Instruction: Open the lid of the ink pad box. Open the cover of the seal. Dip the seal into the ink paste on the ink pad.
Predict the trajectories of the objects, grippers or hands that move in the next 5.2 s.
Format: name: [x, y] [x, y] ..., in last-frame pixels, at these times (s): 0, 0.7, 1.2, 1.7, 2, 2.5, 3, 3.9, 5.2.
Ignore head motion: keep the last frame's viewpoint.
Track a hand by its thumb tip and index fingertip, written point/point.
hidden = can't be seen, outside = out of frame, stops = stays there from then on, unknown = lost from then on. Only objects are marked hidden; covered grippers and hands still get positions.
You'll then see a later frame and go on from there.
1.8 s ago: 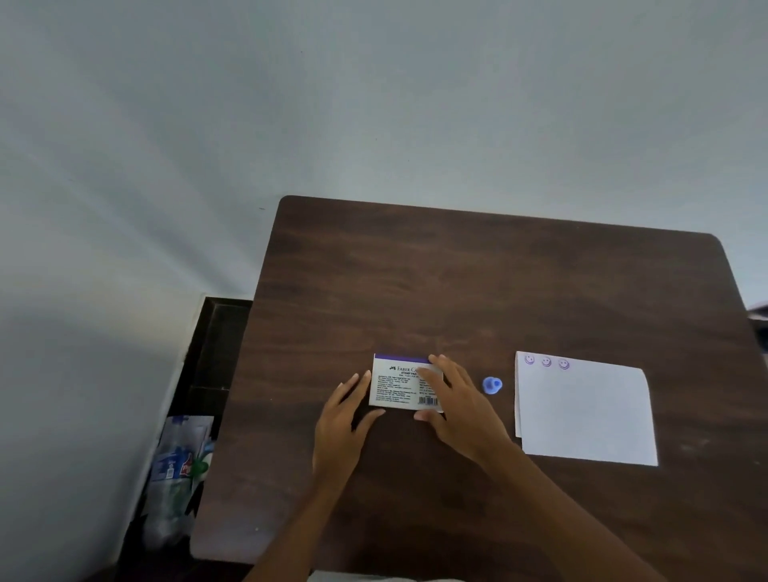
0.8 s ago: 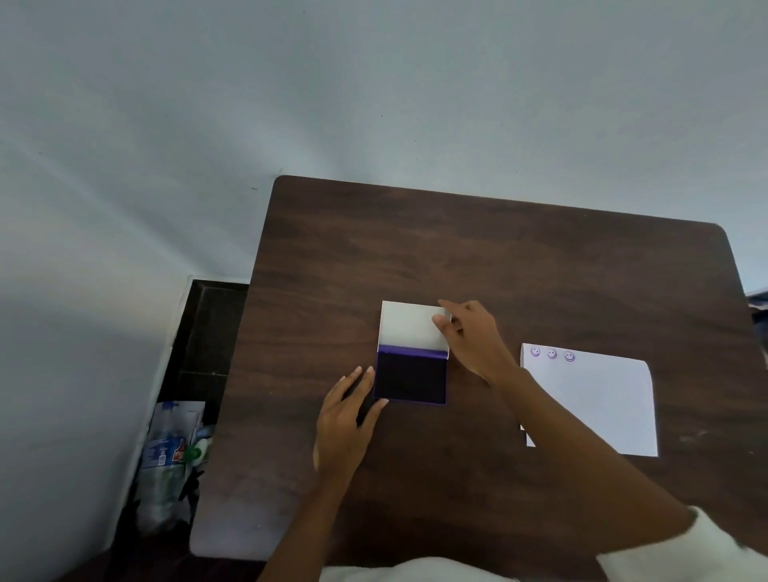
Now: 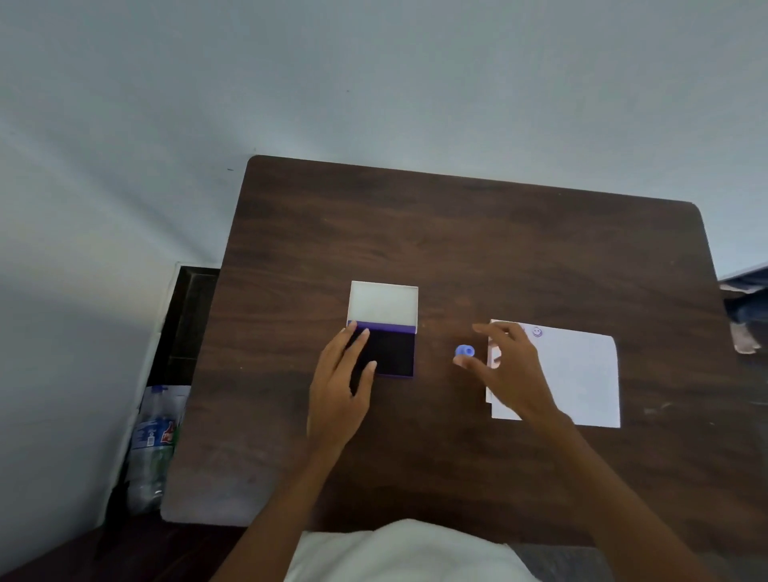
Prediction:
small blue round seal stamp: [466, 352] [472, 356] [482, 351] [500, 349] [500, 349] [500, 342] [455, 349] [402, 367] [354, 361]
left hand: [371, 364]/[362, 330] [462, 363]/[450, 348] [460, 352]/[453, 337] [463, 360]/[452, 348] [455, 364]/[442, 351] [454, 373]/[441, 352] [341, 362]/[331, 339] [367, 380]/[343, 340] [353, 380]/[343, 360]
right hand: [458, 355]/[472, 332] [476, 352]/[470, 349] [489, 355]/[483, 342] [510, 355]/[500, 342] [511, 354]/[500, 340] [512, 351]/[502, 334] [458, 350]/[455, 340] [397, 385]/[403, 365] [348, 378]/[354, 355]

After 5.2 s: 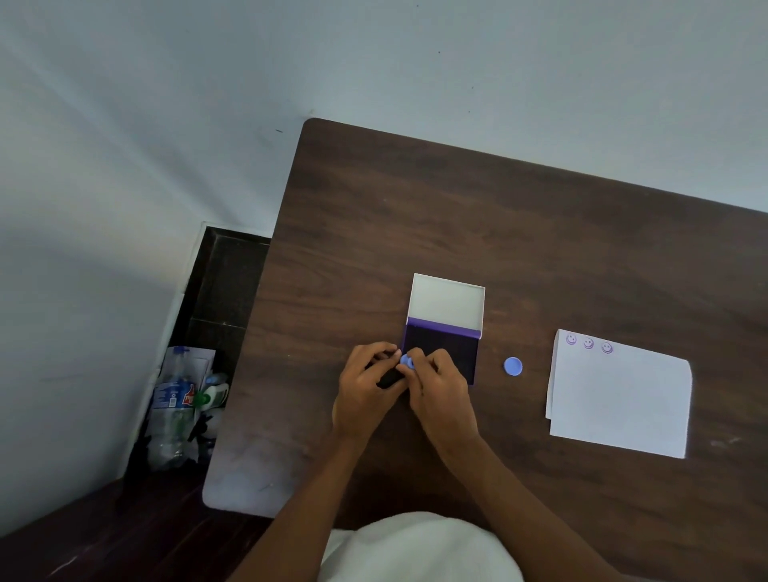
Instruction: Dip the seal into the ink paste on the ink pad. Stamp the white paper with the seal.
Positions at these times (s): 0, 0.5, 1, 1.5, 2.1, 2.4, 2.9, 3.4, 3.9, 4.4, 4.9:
small blue round seal stamp: [408, 360] [410, 360] [409, 358] [418, 337] [411, 335] [415, 336] [469, 339] [465, 340] [536, 358] [660, 373] [631, 353]
left hand: [406, 380]/[396, 358] [408, 376]/[397, 357] [408, 377]/[399, 358] [413, 374]/[398, 355] [409, 374]/[400, 358] [414, 372]/[400, 357] [417, 373]/[401, 356] [415, 373]/[401, 358] [420, 379]/[395, 349] [575, 431]/[577, 408] [569, 420]/[563, 391]
right hand: [405, 379]/[411, 356] [408, 381]/[412, 358] [407, 384]/[410, 359] [420, 351]/[423, 328] [410, 361]/[415, 333] [415, 348]/[418, 320] [469, 350]/[474, 333] [468, 363]/[471, 337] [538, 357]/[533, 352] [657, 373]/[660, 366] [630, 360]/[633, 348]

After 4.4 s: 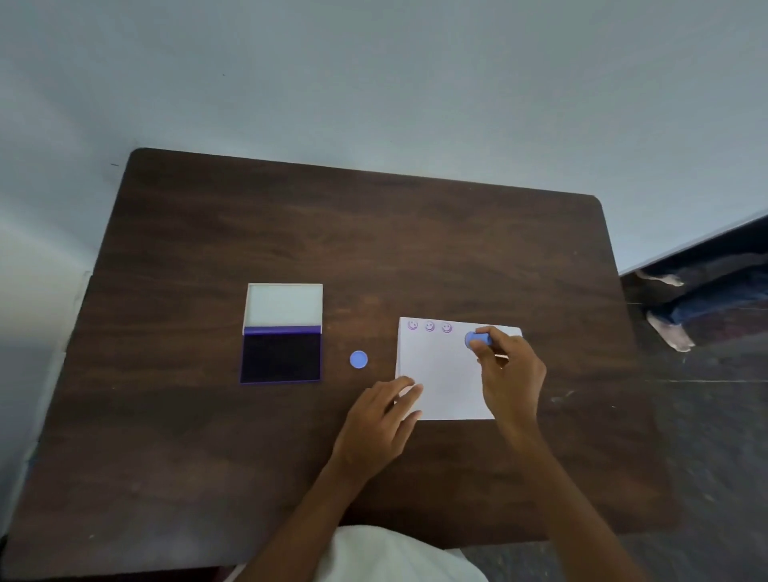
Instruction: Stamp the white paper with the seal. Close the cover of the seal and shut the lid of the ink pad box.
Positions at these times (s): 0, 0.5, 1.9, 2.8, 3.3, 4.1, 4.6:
small blue round seal stamp: [476, 340] [466, 328] [460, 329] [439, 356] [365, 358] [360, 360] [357, 359]
left hand: [417, 410]/[417, 388] [417, 402]/[412, 374] [414, 398]/[410, 379] [349, 375]/[337, 352] [347, 376]/[336, 356] [347, 372]/[339, 346] [332, 369]/[330, 347]
right hand: [473, 339]/[477, 333] [466, 334]/[468, 323] [457, 342]/[460, 328] [435, 354]/[440, 347] [362, 361]/[364, 349] [350, 376]/[364, 354] [350, 368]/[363, 351]

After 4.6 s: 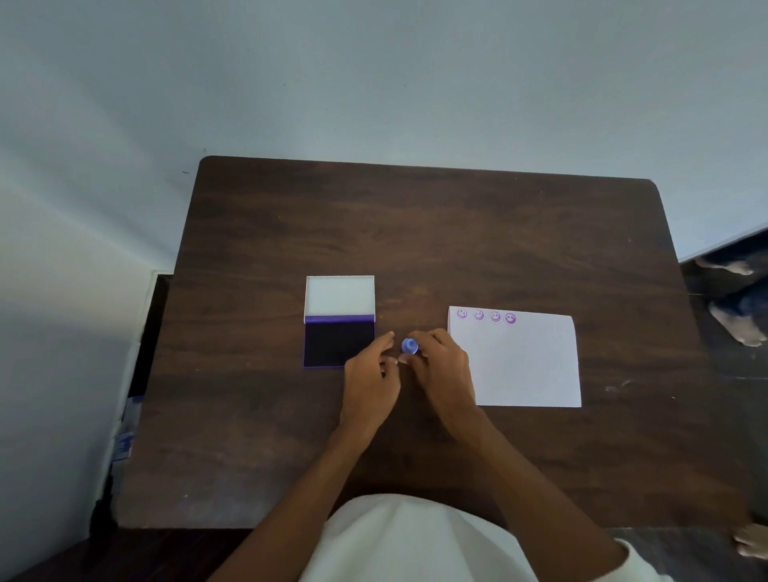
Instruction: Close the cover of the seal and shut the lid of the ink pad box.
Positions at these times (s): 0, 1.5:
purple ink pad box with white hinged lid: [340, 320] [341, 340]
left hand: [389, 354]/[385, 334] [290, 333]/[297, 320]
right hand: [404, 353]/[415, 339] [386, 365]/[379, 331]

